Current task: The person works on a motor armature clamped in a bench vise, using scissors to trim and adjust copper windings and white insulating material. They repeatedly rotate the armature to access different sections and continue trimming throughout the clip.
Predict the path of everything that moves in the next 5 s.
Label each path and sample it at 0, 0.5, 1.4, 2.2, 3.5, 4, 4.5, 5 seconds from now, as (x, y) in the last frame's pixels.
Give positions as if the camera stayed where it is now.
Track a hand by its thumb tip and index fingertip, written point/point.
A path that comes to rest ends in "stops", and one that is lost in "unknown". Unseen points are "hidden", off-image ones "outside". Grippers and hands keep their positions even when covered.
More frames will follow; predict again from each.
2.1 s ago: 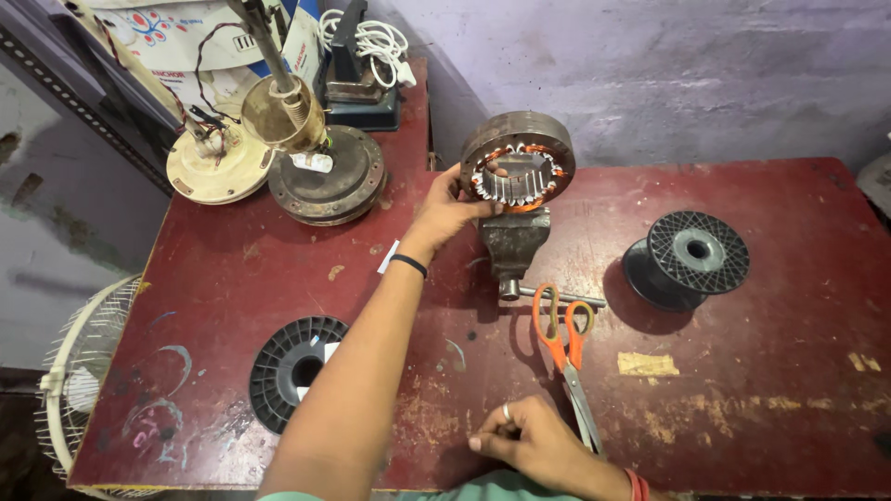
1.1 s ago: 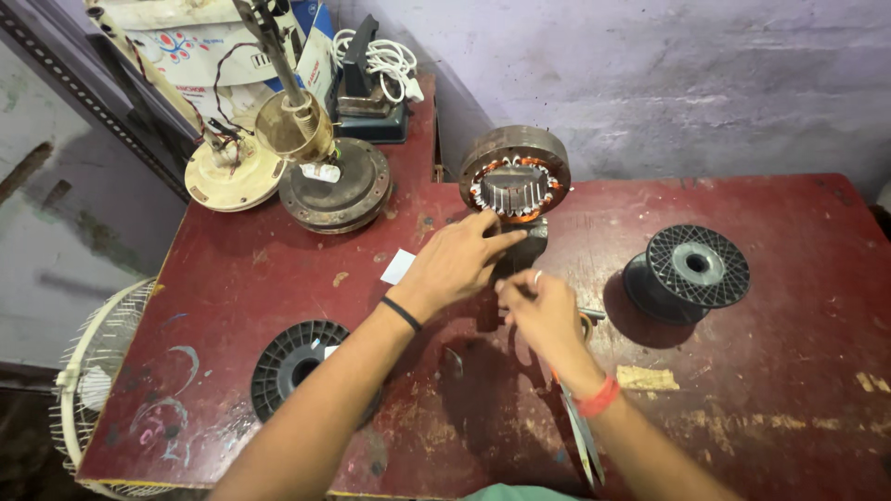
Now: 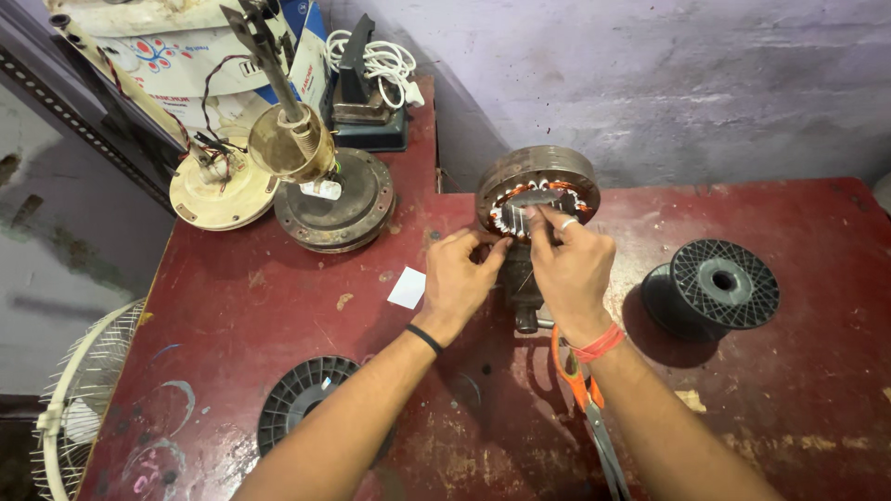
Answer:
left hand: (507, 243)/(497, 241) (437, 183)/(453, 184) (490, 152)/(513, 171) (472, 214)/(503, 199) (509, 240)/(512, 204) (511, 241)/(512, 188) (518, 241)/(520, 196) (513, 240)/(519, 192)
right hand: (531, 210)/(536, 203) (530, 201)/(531, 194) (528, 218)/(540, 216) (526, 246)/(534, 227) (524, 243)/(530, 233) (522, 244)/(529, 235) (523, 246)/(527, 241) (521, 257)/(527, 243)

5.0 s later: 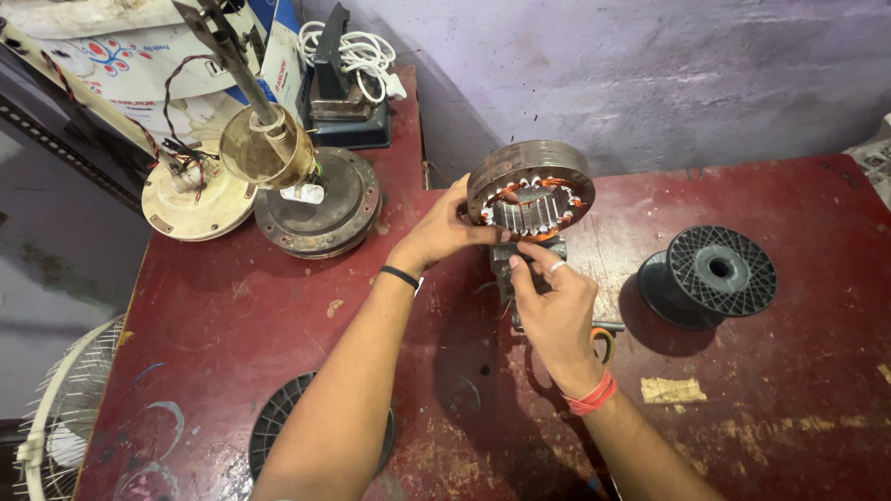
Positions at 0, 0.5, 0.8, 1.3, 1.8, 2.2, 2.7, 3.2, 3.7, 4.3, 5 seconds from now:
orange-handled scissors: (593, 412) (593, 412) (593, 412) (593, 412) (593, 412) (593, 412) (593, 412) (593, 412) (593, 412) (598, 422) (733, 242)
left hand: (506, 241)/(510, 191) (506, 240)/(512, 198) (506, 244)/(513, 201) (507, 242)/(510, 198) (506, 232)/(506, 191) (505, 238)/(502, 185) (506, 242)/(504, 195) (499, 248)/(502, 197) (501, 244)/(505, 197) (513, 249)/(503, 197) (516, 268)/(491, 279)
right hand: (516, 260)/(520, 244) (517, 263)/(521, 247) (519, 280)/(523, 262) (555, 237)/(619, 155) (527, 236)/(529, 196) (528, 236)/(530, 195) (566, 229)/(580, 213) (499, 250)/(504, 230) (502, 245)/(506, 232) (596, 467)/(614, 448) (650, 244)/(647, 252)

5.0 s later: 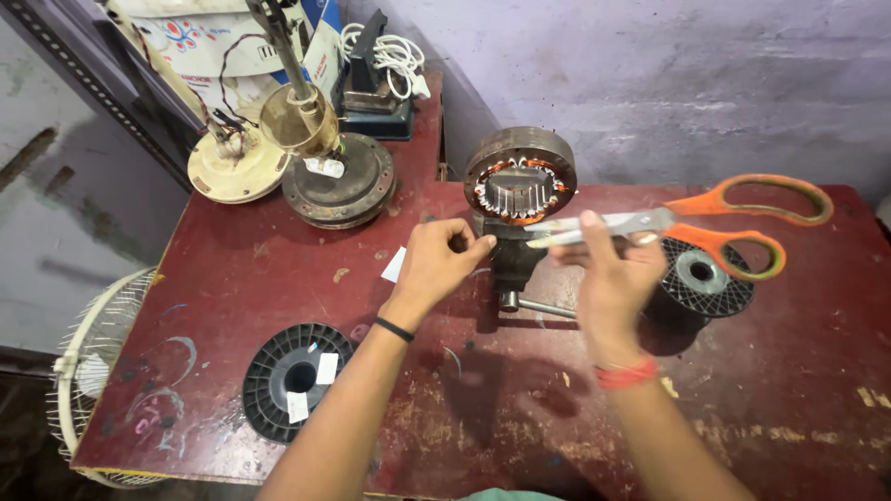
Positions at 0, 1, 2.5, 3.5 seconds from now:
orange-handled scissors: (660, 220) (592, 211) (637, 315) (528, 396)
left hand: (487, 240)/(466, 249) (486, 228)/(477, 173) (488, 221)/(486, 185) (488, 221)/(488, 174)
right hand: (595, 220)/(593, 228) (537, 202)/(540, 206) (586, 324)/(580, 330) (515, 231)/(581, 154)

